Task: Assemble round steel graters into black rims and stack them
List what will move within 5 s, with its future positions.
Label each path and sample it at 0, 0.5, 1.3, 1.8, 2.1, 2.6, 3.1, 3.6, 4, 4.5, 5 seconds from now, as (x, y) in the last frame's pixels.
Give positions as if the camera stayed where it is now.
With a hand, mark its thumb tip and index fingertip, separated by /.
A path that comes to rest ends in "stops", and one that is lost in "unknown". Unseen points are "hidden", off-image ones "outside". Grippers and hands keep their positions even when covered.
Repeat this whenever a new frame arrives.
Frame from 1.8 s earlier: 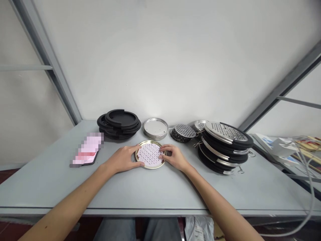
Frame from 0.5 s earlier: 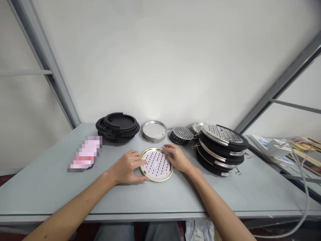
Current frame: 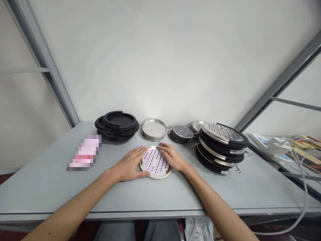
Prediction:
perforated round steel lid: (199, 125) (199, 125) (199, 125) (199, 125) (199, 125) (199, 125) (199, 124) (192, 125) (166, 127) (159, 140) (156, 152)
left hand: (149, 176)/(150, 148) (149, 176)/(150, 149) (149, 176)/(150, 149) (149, 176)/(150, 148) (148, 177)/(151, 149) (147, 174)/(149, 150) (148, 174)/(150, 151) (147, 174)/(149, 150) (147, 174)/(149, 148) (147, 161)/(140, 135) (146, 165)/(144, 147)
right hand: (162, 151)/(157, 149) (160, 152)/(155, 151) (160, 150)/(156, 151) (159, 150)/(156, 152) (171, 134)/(171, 128) (178, 126)/(189, 125) (180, 124)/(188, 122) (181, 117)/(183, 110) (177, 130)/(176, 124) (174, 137)/(173, 133) (168, 146)/(164, 146)

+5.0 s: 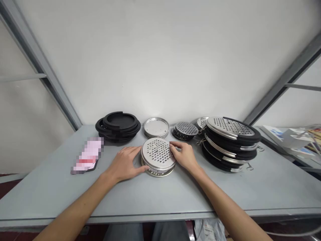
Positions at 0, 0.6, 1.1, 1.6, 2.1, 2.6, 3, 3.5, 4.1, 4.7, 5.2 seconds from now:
shallow round steel tray: (158, 169) (158, 169) (157, 163) (157, 158) (157, 154) (154, 152) (154, 156) (155, 158) hidden hidden hidden
perforated round steel lid: (158, 153) (157, 158) (159, 159) (159, 158) (157, 149) (155, 147) (156, 147) (157, 151) (156, 155) (179, 157) (179, 156)
left hand: (149, 167)/(146, 147) (147, 174)/(150, 154) (148, 172)/(151, 159) (149, 173)/(150, 160) (141, 151)/(146, 147) (143, 153)/(146, 147) (145, 155)/(146, 143) (144, 157)/(147, 145) (148, 164)/(152, 152) (127, 136)/(129, 128) (108, 125)/(110, 121)
right hand: (171, 145)/(167, 145) (166, 151)/(163, 147) (167, 150)/(165, 148) (167, 151)/(165, 153) (168, 154)/(165, 145) (165, 154)/(164, 141) (170, 152)/(165, 147) (170, 153)/(165, 146) (160, 170)/(155, 158) (174, 146)/(175, 152) (174, 147)/(174, 150)

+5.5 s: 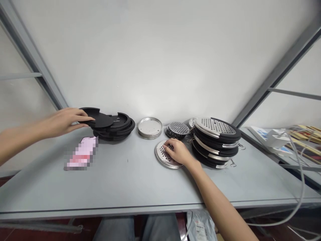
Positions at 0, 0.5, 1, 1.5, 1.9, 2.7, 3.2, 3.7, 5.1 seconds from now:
perforated round steel lid: (170, 154) (170, 154) (169, 152) (165, 146) (156, 152) (152, 155) (148, 155) (150, 155) (148, 147)
round black rim holder: (95, 118) (124, 151) (137, 150) (138, 151) (138, 152) (144, 156) (144, 157) (146, 157) (143, 152)
left hand: (87, 125)/(92, 120) (104, 163)/(117, 157) (137, 161)/(141, 147) (141, 160)/(141, 147) (138, 165)/(137, 139) (139, 175)/(143, 152) (140, 177)/(144, 144) (136, 171)/(137, 141) (137, 161)/(143, 145)
right hand: (165, 146)/(165, 148) (165, 146)/(165, 148) (161, 169)/(159, 141) (161, 153)/(157, 146) (157, 156)/(154, 144) (160, 176)/(153, 150) (153, 177)/(149, 147) (161, 171)/(158, 146) (157, 161)/(158, 138)

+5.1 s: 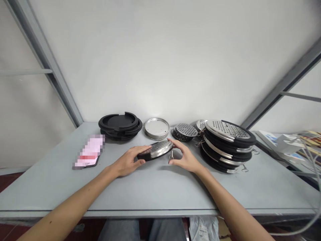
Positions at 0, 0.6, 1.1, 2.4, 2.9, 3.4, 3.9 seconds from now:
perforated round steel lid: (157, 148) (158, 150) (156, 150) (163, 143) (244, 104) (233, 120) (233, 123)
round black rim holder: (152, 153) (152, 154) (151, 154) (162, 147) (243, 109) (232, 124) (232, 128)
left hand: (147, 162)/(151, 146) (148, 159)/(151, 150) (147, 158)/(150, 149) (142, 154)/(142, 141) (138, 149)/(140, 146) (138, 148)/(140, 148) (138, 149)/(140, 149)
right hand: (167, 163)/(167, 139) (170, 153)/(169, 144) (167, 160)/(167, 141) (173, 152)/(171, 143) (264, 114)/(257, 106) (251, 130)/(245, 122) (247, 141)/(243, 127)

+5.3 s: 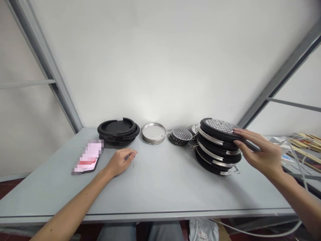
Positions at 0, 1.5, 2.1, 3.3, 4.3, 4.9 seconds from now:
shallow round steel tray: (153, 132) (153, 132) (153, 132) (157, 134) (155, 154) (155, 159)
left hand: (135, 153)/(137, 155) (140, 161)/(142, 153) (141, 164)/(143, 157) (141, 164)/(144, 157) (140, 160)/(143, 150) (143, 165)/(145, 163)
right hand: (235, 141)/(235, 133) (152, 158)/(150, 154) (152, 160)/(150, 153) (161, 144)/(158, 143) (161, 152)/(158, 153) (162, 147)/(159, 147)

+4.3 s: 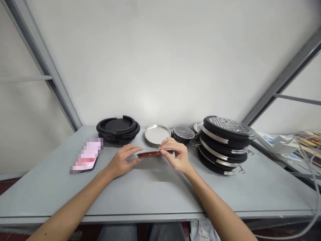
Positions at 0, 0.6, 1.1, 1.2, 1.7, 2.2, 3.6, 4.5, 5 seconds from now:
flat toothed steel grater disc: (184, 132) (184, 132) (184, 132) (184, 132) (184, 132) (182, 132) (153, 157) (157, 158) (156, 158)
left hand: (140, 159)/(143, 149) (143, 164)/(145, 162) (142, 162)/(144, 156) (142, 163)/(144, 158) (144, 167)/(145, 164) (144, 167)/(146, 164) (139, 158)/(141, 152) (142, 170)/(147, 159) (143, 168)/(147, 158)
right hand: (162, 150)/(159, 152) (163, 146)/(160, 145) (158, 150)/(156, 141) (160, 147)/(158, 140) (179, 139)/(180, 130) (181, 137)/(179, 134) (164, 163)/(160, 159) (168, 151)/(167, 153) (166, 152)/(163, 152)

